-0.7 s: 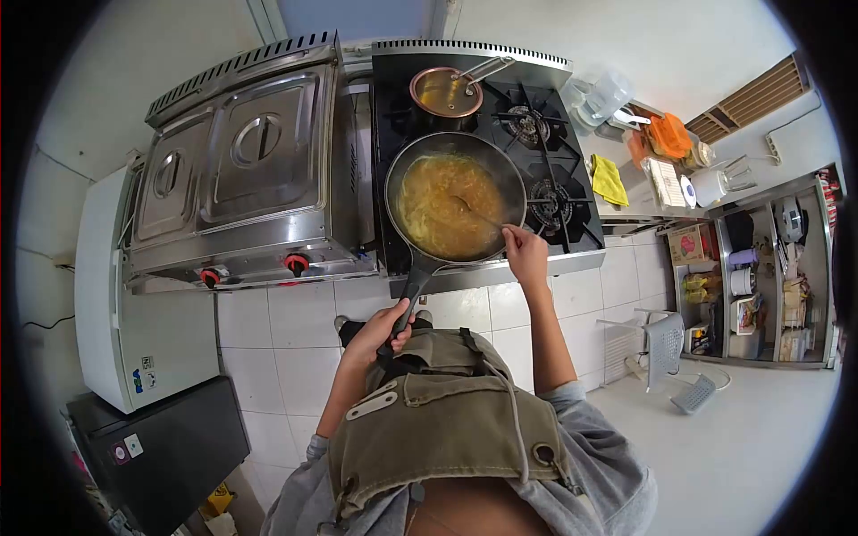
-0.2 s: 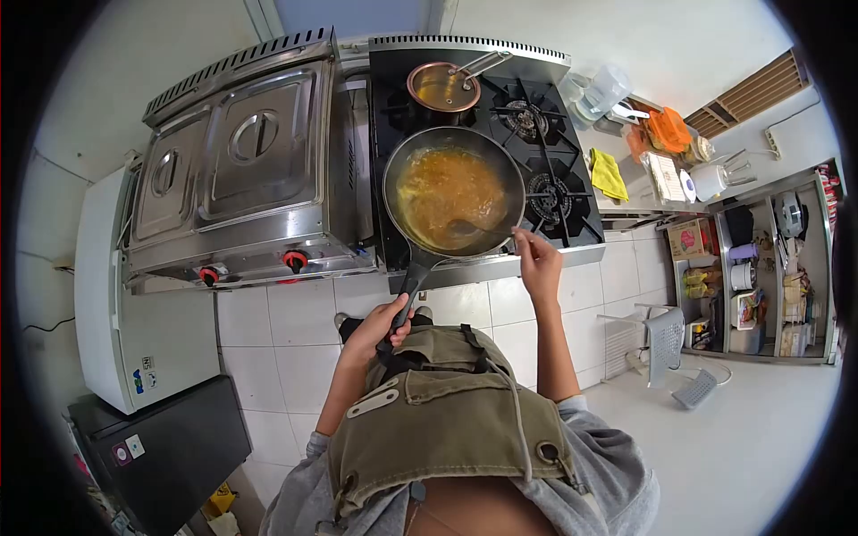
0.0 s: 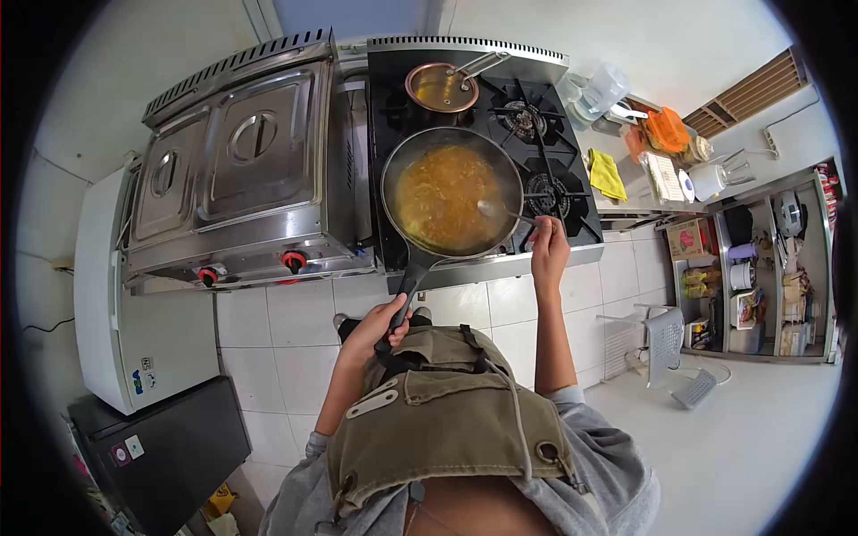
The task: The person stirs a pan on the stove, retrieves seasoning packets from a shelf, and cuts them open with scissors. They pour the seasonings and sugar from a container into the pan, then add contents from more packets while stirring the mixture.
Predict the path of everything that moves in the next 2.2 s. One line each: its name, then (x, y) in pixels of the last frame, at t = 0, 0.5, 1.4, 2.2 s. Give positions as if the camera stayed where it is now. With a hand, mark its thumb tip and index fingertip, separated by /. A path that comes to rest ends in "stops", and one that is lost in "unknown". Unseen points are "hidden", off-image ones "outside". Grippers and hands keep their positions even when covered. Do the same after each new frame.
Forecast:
metal spoon: (511, 214) (502, 212) (510, 214) (492, 230)
right hand: (545, 220)/(536, 219) (547, 220)/(534, 221) (534, 230)/(528, 223) (536, 240)/(525, 241)

